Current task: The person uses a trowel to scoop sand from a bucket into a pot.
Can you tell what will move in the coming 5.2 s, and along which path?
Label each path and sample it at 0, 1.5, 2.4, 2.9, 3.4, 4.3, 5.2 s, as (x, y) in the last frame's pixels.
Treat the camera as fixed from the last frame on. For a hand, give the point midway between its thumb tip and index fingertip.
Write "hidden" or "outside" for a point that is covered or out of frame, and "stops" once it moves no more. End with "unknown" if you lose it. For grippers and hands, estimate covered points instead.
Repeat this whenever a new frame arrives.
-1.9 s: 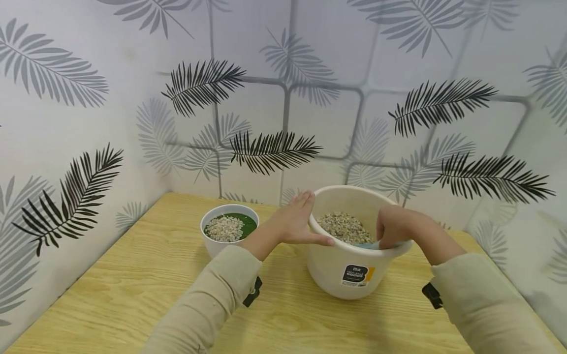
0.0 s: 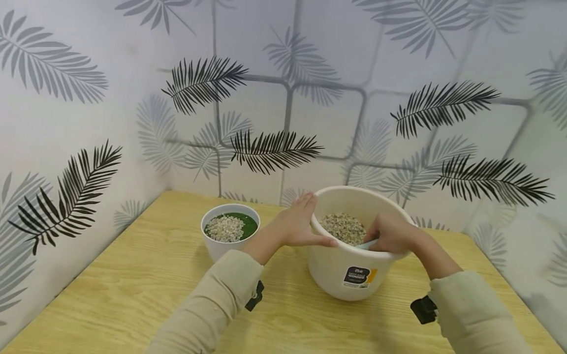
light blue plastic trowel: (367, 244) (356, 224) (366, 220) (368, 222) (369, 222) stops
left hand: (323, 213) (323, 214) (317, 213) (298, 216) (277, 221) (244, 224) (225, 223)
right hand: (360, 245) (365, 226) (376, 225) (378, 227) (379, 227) (383, 228) (385, 227)

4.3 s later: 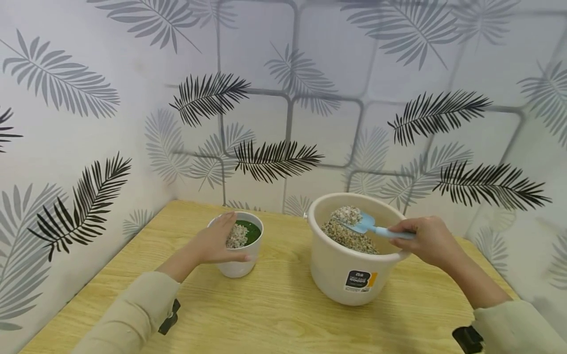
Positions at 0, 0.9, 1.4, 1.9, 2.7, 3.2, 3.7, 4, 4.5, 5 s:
light blue plastic trowel: (371, 227) (372, 226) (370, 224) (368, 223) (368, 223) (367, 223) (362, 221) (359, 221) (349, 219) (331, 218)
left hand: (248, 229) (230, 229) unknown
right hand: (382, 232) (384, 231) (382, 229) (381, 228) (381, 230) (380, 229) (375, 228) (372, 227) (361, 224) (346, 224)

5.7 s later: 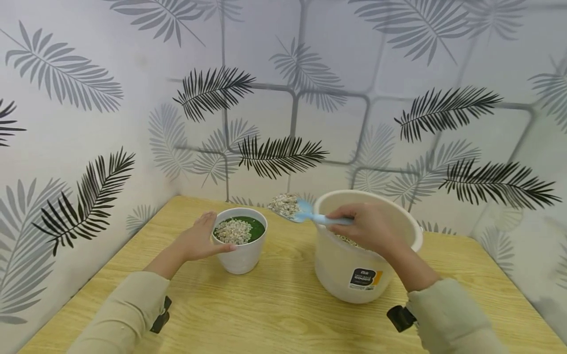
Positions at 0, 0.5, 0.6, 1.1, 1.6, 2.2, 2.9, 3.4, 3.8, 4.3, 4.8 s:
light blue plastic trowel: (310, 215) (291, 218) (289, 218) (277, 222) (271, 225) (265, 220) (260, 215) (257, 220) (258, 228) (265, 224) (261, 230)
right hand: (325, 221) (307, 221) (304, 221) (292, 224) (285, 225) (287, 221) (279, 216) (280, 222) (280, 230) (285, 227) (281, 230)

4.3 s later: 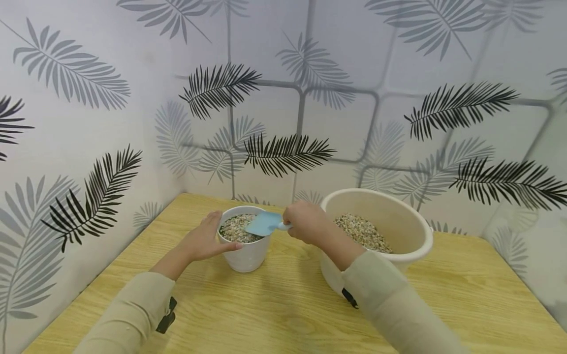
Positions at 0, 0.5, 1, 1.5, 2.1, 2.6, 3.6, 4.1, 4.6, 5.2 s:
light blue plastic trowel: (271, 223) (268, 229) (260, 228) (263, 224) (268, 221) (282, 213) (342, 210) (372, 215) (383, 224) (390, 231)
left hand: (237, 223) (237, 223) (237, 223) (238, 223) (236, 222) (235, 222) (258, 214) (287, 214) unknown
right hand: (292, 227) (287, 229) (281, 229) (289, 223) (291, 224) (303, 219) (362, 219) (390, 225) (401, 234) (404, 237)

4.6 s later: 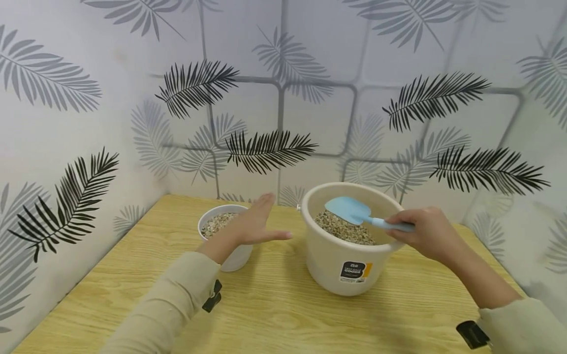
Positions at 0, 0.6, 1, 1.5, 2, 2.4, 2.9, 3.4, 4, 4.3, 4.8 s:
light blue plastic trowel: (363, 216) (370, 223) (369, 233) (365, 238) (360, 240) (355, 241) (347, 234) (351, 220) (356, 215) stops
right hand: (381, 225) (383, 228) (383, 230) (373, 234) unknown

